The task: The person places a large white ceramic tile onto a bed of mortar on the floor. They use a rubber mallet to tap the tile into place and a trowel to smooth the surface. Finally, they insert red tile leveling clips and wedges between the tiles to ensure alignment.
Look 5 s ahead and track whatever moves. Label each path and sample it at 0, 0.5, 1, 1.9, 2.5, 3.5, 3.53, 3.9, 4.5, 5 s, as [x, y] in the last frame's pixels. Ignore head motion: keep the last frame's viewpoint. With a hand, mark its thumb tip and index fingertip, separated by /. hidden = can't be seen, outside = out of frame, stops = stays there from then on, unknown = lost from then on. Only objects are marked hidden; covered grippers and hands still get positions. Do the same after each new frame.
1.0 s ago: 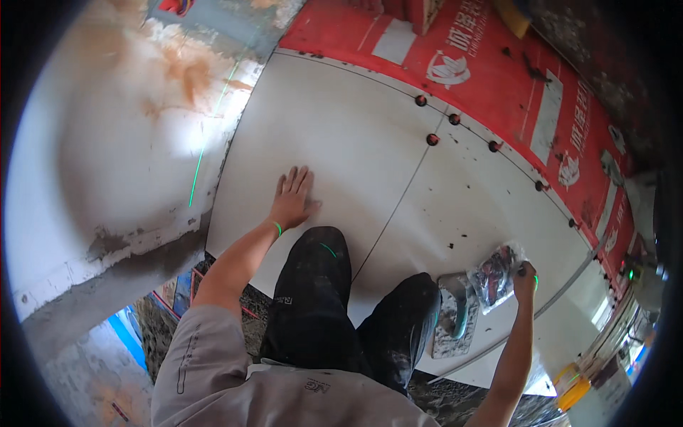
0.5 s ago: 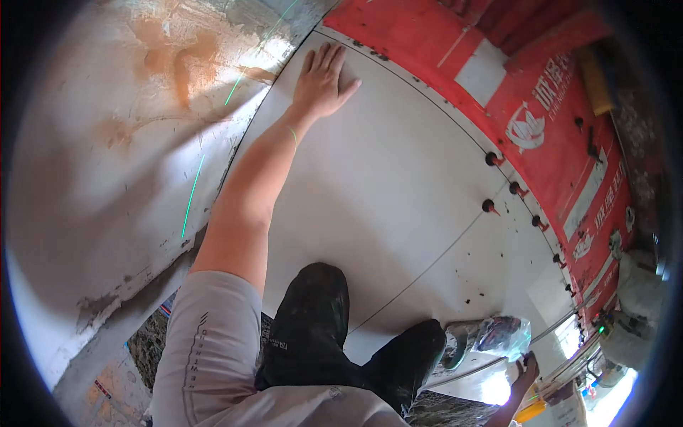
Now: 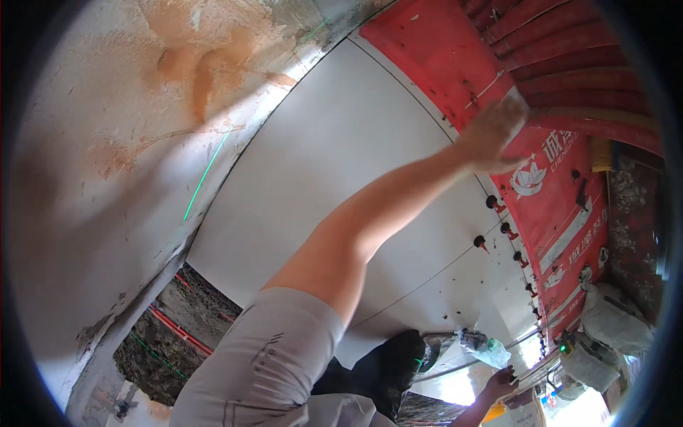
clear plastic bag of leveling clips: [486, 348] [495, 336] [460, 283] [479, 282] stops
black and red tile leveling clip: hidden hidden [439, 306] [422, 282] [409, 67] hidden hidden hidden hidden [371, 58]
left hand: [525, 161]/[524, 112] [441, 296]/[441, 280] [444, 315]/[444, 304] [434, 261]/[426, 276] [366, 89]/[357, 57] [359, 57]/[357, 38] [359, 56]/[357, 39] [362, 49]/[363, 46] stops
right hand: [509, 372]/[511, 367] [524, 357]/[516, 355] [432, 322]/[441, 310] [431, 290]/[436, 278] [424, 76]/[425, 83] [366, 48]/[363, 39] [365, 49]/[361, 38] [374, 52]/[375, 45] [371, 38]/[376, 39] [367, 56]/[373, 55]

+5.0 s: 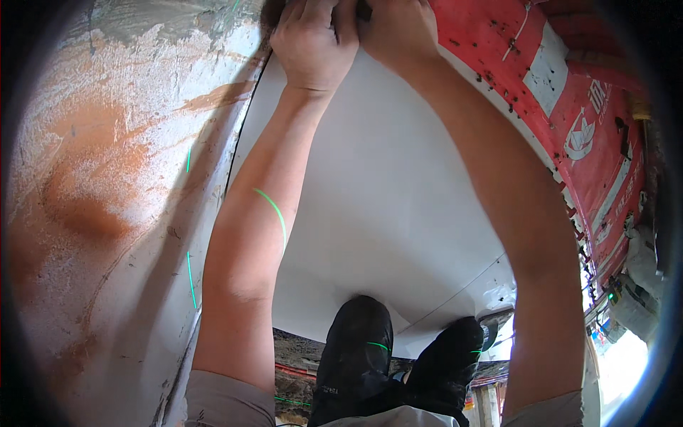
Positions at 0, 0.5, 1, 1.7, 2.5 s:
left hand: outside/[351, 2] outside/[348, 2] outside [356, 1]/[328, 7] outside
right hand: [357, 10]/[364, 7] outside outside [355, 12]/[358, 6] [346, 12]/outside

